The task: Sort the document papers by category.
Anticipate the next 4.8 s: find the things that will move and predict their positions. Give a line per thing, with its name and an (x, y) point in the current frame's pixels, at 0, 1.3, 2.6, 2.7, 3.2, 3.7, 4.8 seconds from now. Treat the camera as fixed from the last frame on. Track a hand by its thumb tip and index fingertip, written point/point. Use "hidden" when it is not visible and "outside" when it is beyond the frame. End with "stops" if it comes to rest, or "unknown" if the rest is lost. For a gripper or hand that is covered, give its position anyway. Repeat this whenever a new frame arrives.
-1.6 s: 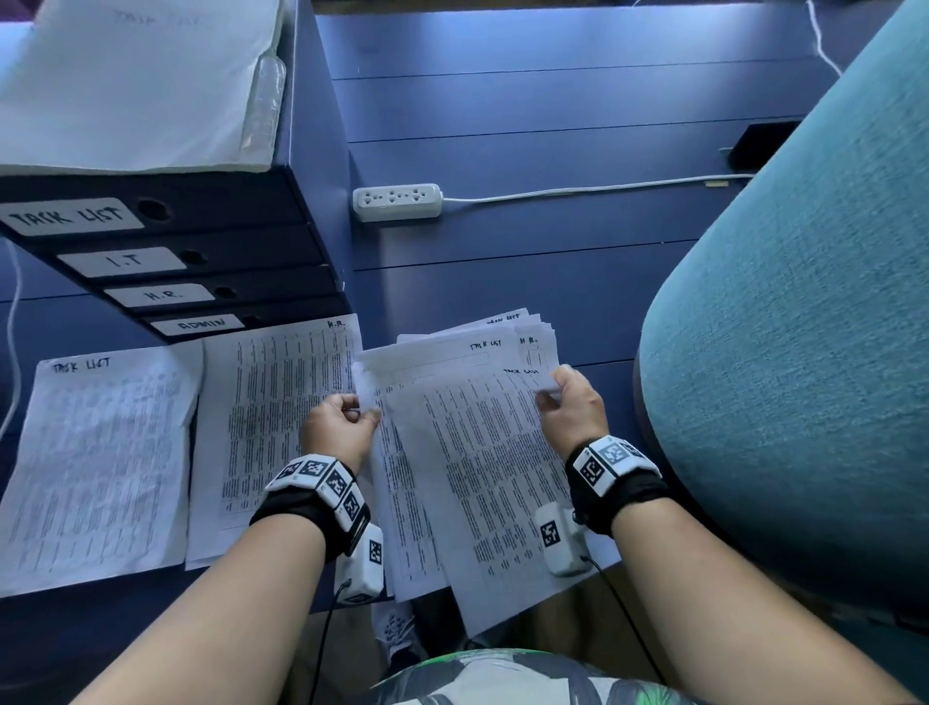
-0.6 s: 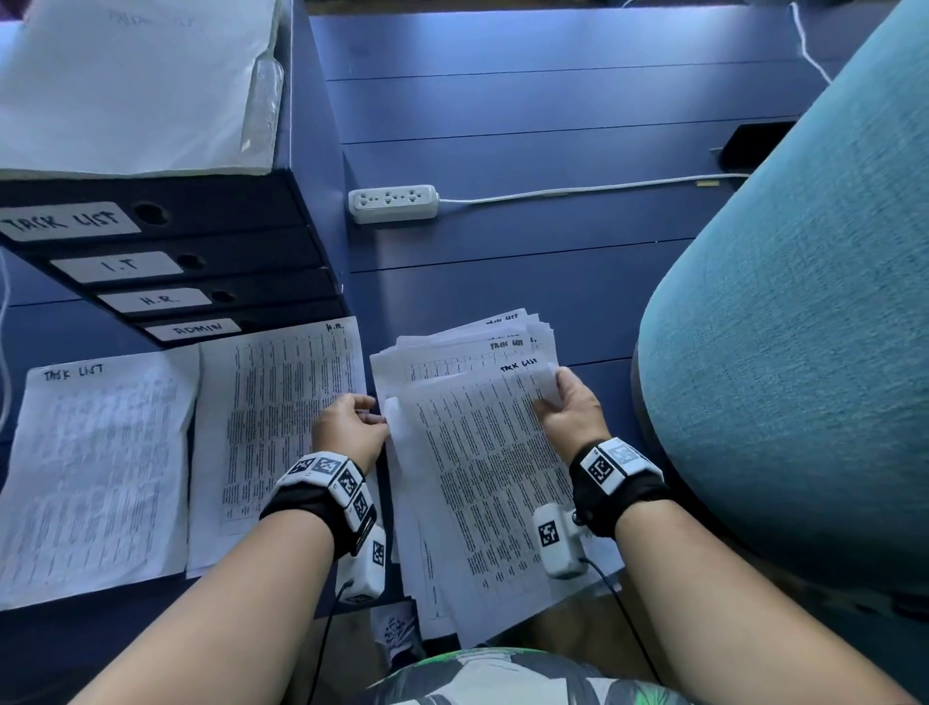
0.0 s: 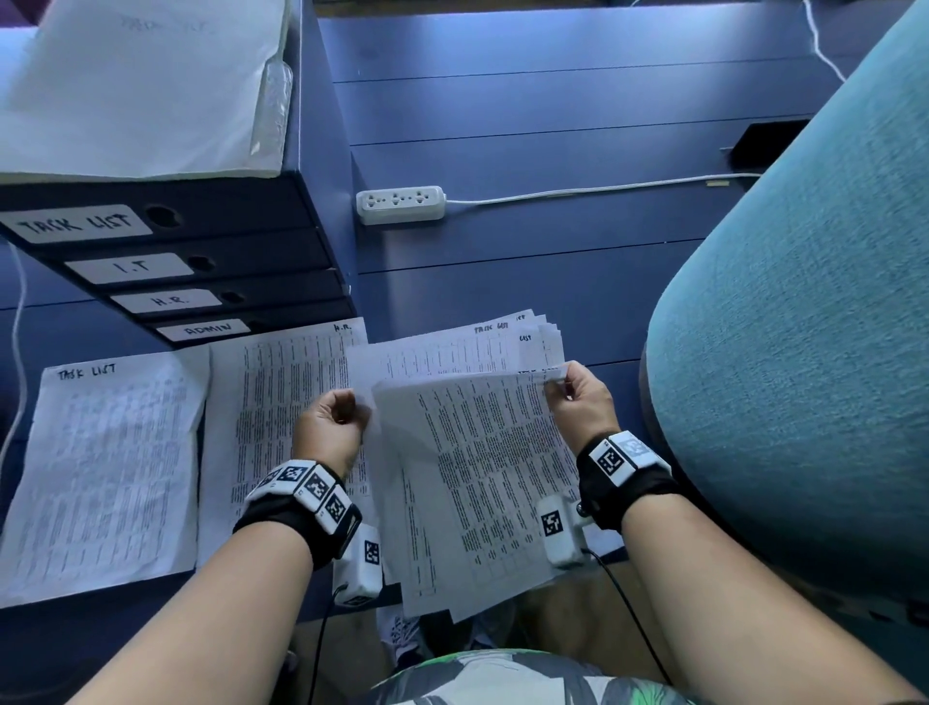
bunch of printed sheets marked Task List: (472, 465) (480, 465) (442, 365) (424, 336) (383, 340) (155, 446) (73, 475)
left hand: (365, 410)/(366, 401) (371, 412)/(374, 405) (365, 370)/(364, 360) (349, 350)/(343, 336) (308, 400)/(312, 377) (74, 503)/(103, 453) (157, 530)/(139, 475)
right hand: (547, 381)/(545, 390) (540, 379)/(531, 363) (524, 323)/(545, 292) (514, 315)/(529, 298) (498, 363)/(492, 346) (266, 440)/(256, 428) (273, 490)/(241, 437)

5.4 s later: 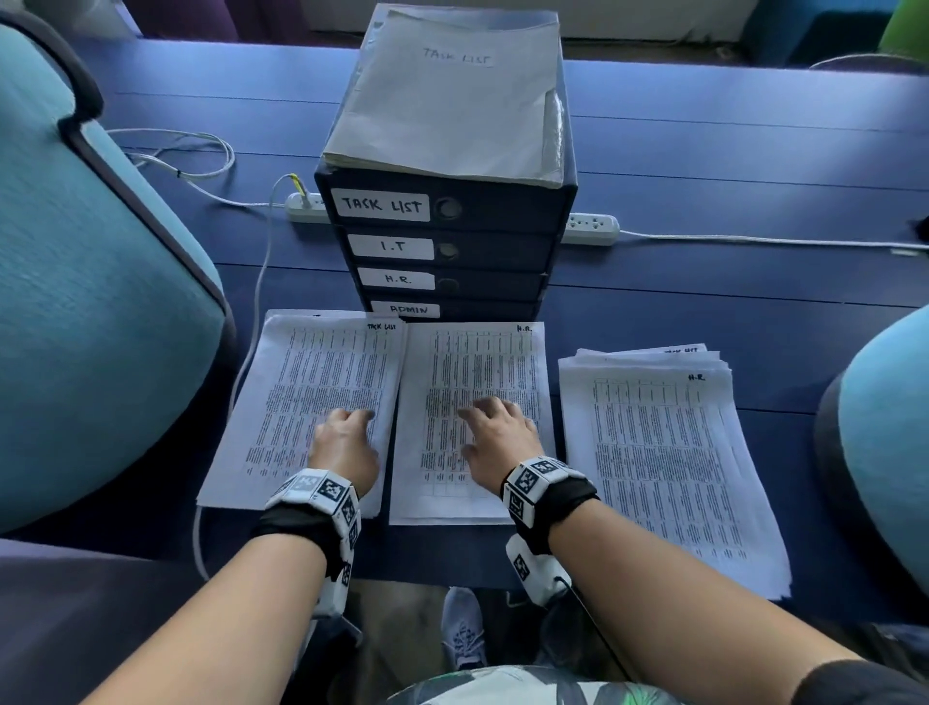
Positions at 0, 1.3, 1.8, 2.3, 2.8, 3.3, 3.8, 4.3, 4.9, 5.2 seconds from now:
printed sheet marked H.R.: (660, 468) (660, 468) (685, 487) (704, 504) (697, 462) (679, 350) (799, 282) (802, 291) (823, 281) (835, 277)
left hand: (366, 448)/(369, 408) (573, 427)/(565, 424) (550, 436)/(580, 435) (578, 417)/(566, 414) (559, 414)/(545, 397) (561, 370)/(555, 368) (583, 426)/(565, 378) (578, 439)/(566, 386) stops
right hand: (465, 441)/(458, 404) (705, 448)/(696, 435) (718, 437)/(725, 436) (724, 438)/(737, 448) (739, 422)/(743, 430) (690, 417)/(698, 393) (787, 390)/(824, 325) (717, 373)/(742, 356) (720, 371)/(734, 360) (725, 383)/(745, 357)

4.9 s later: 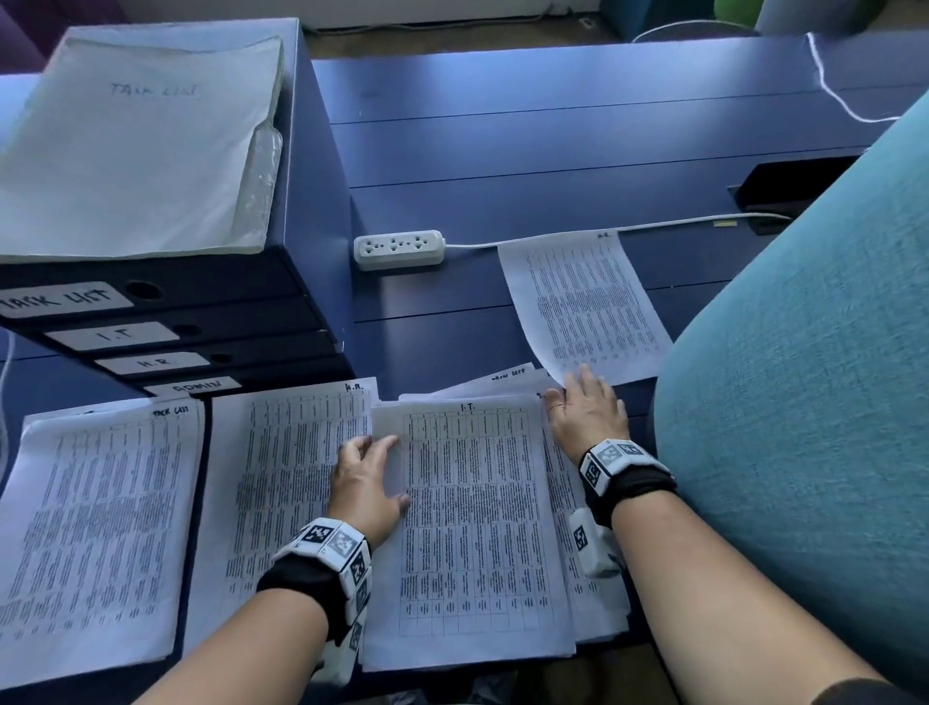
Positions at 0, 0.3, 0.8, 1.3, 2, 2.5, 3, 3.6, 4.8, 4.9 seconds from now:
printed sheet marked I.T.: (464, 520) (464, 520) (477, 559) (470, 570) (467, 375) (413, 314) (427, 324) stops
left hand: (407, 497)/(392, 438) (410, 496)/(393, 438) (416, 514)/(396, 457) (387, 493)/(383, 488) (400, 453)/(371, 404) (381, 398)/(387, 364) (387, 401)/(393, 369) (386, 450)/(366, 426) (374, 496)/(361, 496) (379, 490)/(366, 493)
right hand: (551, 388)/(570, 369) (556, 401)/(573, 368) (542, 462)/(568, 430) (544, 468)/(573, 421) (539, 417)/(544, 408) (541, 405)/(544, 376) (547, 403)/(561, 394) (550, 451)/(544, 446) (519, 495)/(539, 493) (534, 494)/(547, 489)

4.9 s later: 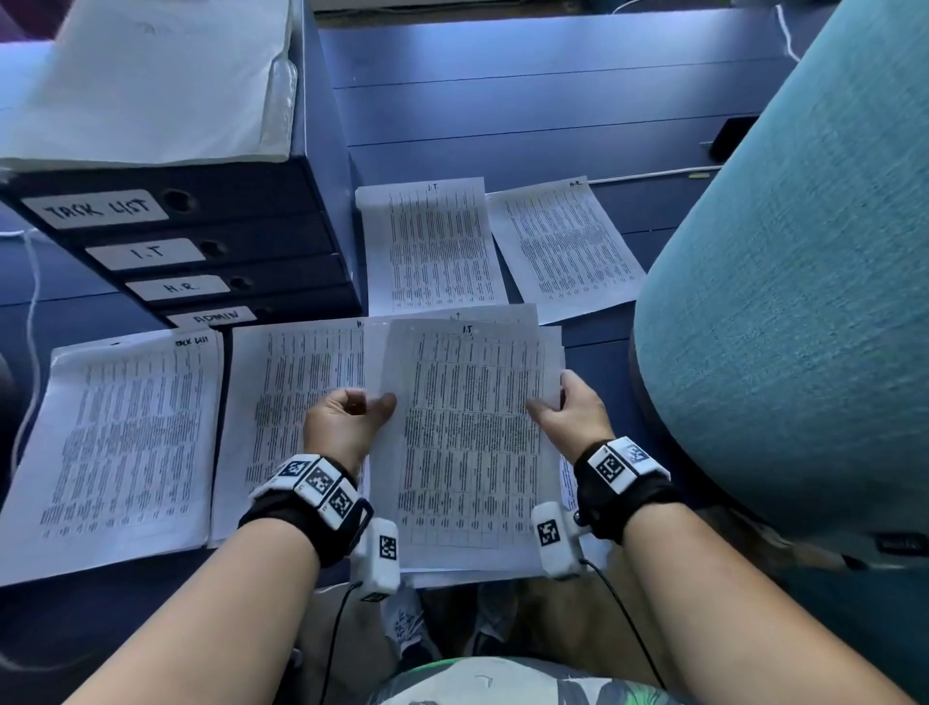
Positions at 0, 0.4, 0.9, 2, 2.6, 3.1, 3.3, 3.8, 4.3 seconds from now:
bunch of printed sheets marked I.T.: (462, 432) (477, 434) (486, 346) (427, 239) (430, 249) stops
bunch of printed sheets marked I.T.: hidden hidden (453, 487) (453, 487) (453, 487) (453, 487) (451, 421) (479, 397) (453, 403)
left hand: (390, 397)/(378, 399) (367, 396)/(362, 397) (414, 408)/(412, 397) (378, 329)/(378, 305) (386, 364)/(365, 338) (386, 415)/(380, 418) (381, 395)/(378, 392) (376, 410)/(383, 398) (357, 392)/(359, 400)
right hand: (529, 398)/(539, 395) (551, 397)/(548, 388) (559, 319)/(593, 292) (492, 334)/(495, 295) (505, 345)/(493, 340) (507, 392)/(505, 376) (504, 388)/(529, 350) (552, 373)/(550, 382) (543, 369)/(545, 372)

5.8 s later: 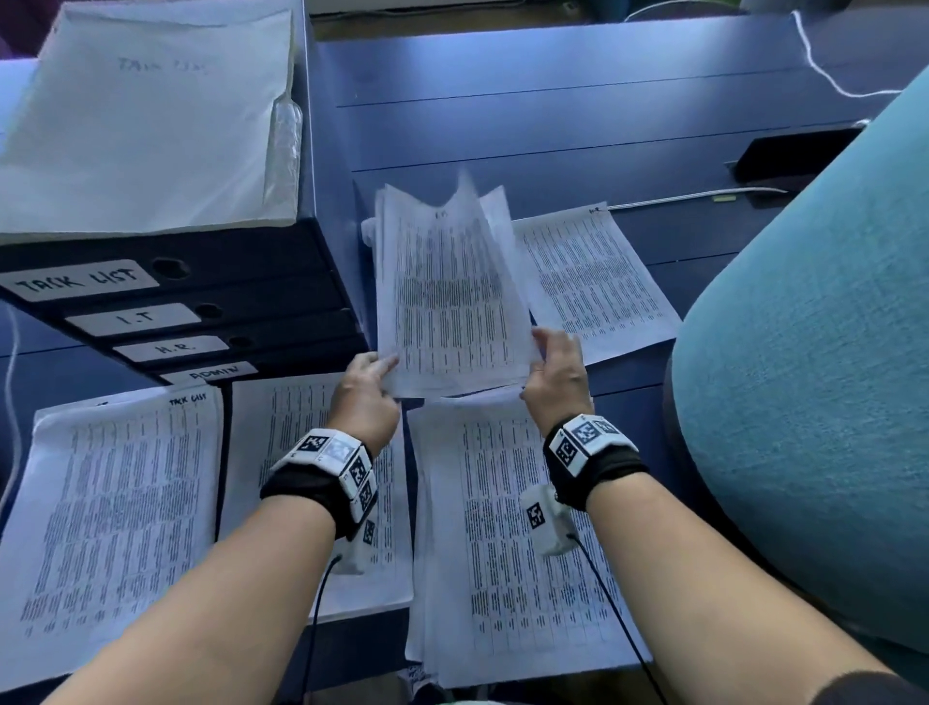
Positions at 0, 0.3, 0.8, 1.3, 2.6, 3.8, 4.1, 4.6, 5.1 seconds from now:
bunch of printed sheets marked H.R.: (515, 531) (515, 531) (515, 531) (515, 531) (506, 506) (505, 507) (508, 470) (489, 363) (553, 288)
left hand: (381, 395)/(395, 355) (377, 391)/(389, 352) (385, 392)/(385, 356) (429, 473)/(419, 464) (404, 467)/(379, 437) (400, 458)/(402, 437) (410, 427)/(412, 412) (436, 436)/(410, 368) (490, 372)/(504, 360)
right hand: (543, 364)/(536, 325) (522, 376)/(512, 342) (524, 389)/(508, 363) (572, 470)/(572, 456) (583, 445)/(592, 457) (573, 436)/(574, 431) (578, 410)/(588, 401) (566, 435)/(561, 405) (615, 374)/(608, 338)

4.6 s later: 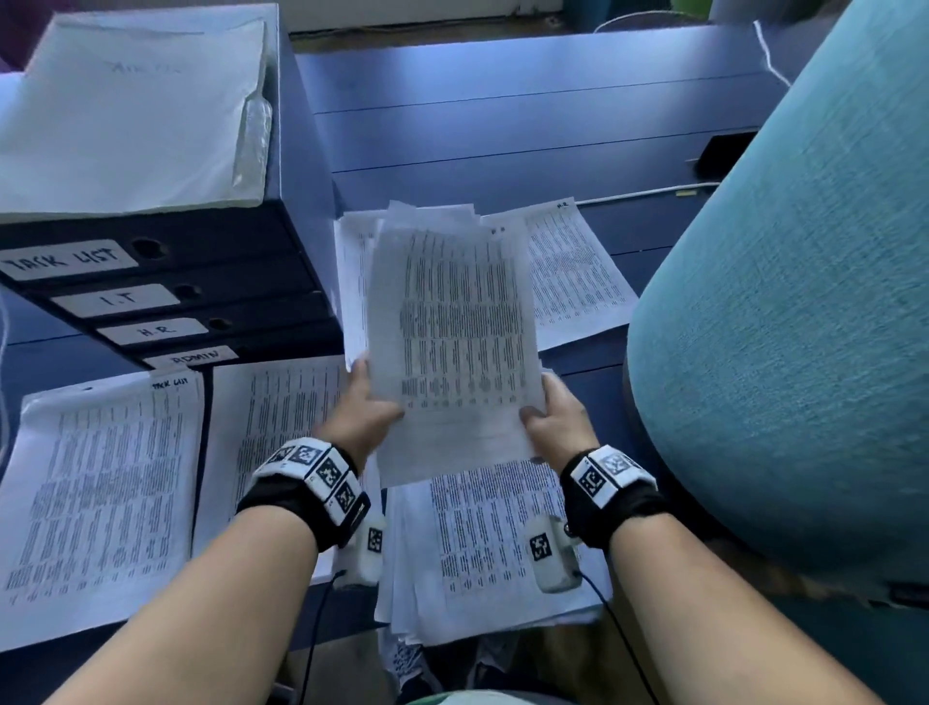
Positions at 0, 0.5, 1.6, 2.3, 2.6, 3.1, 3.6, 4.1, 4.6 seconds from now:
bunch of printed sheets marked H.R.: (453, 342) (513, 272) (539, 270) stops
printed sheet marked Admin: (493, 531) (493, 531) (493, 531) (493, 531) (493, 531) (493, 531) (503, 491) (503, 484) (486, 447)
left hand: (402, 410)/(379, 347) (455, 351)/(469, 340) (467, 362)/(482, 306) (442, 377)/(439, 349) (410, 443)/(397, 411) (410, 460)/(387, 429) (395, 440)/(386, 431) (412, 456)/(394, 435) (411, 445)/(397, 422)
right hand: (527, 408)/(521, 380) (571, 350)/(566, 318) (529, 359)/(533, 337) (548, 388)/(540, 371) (552, 428)/(567, 401) (547, 443)/(563, 415) (562, 429)/(557, 430) (568, 431)/(564, 434) (548, 453)/(535, 446)

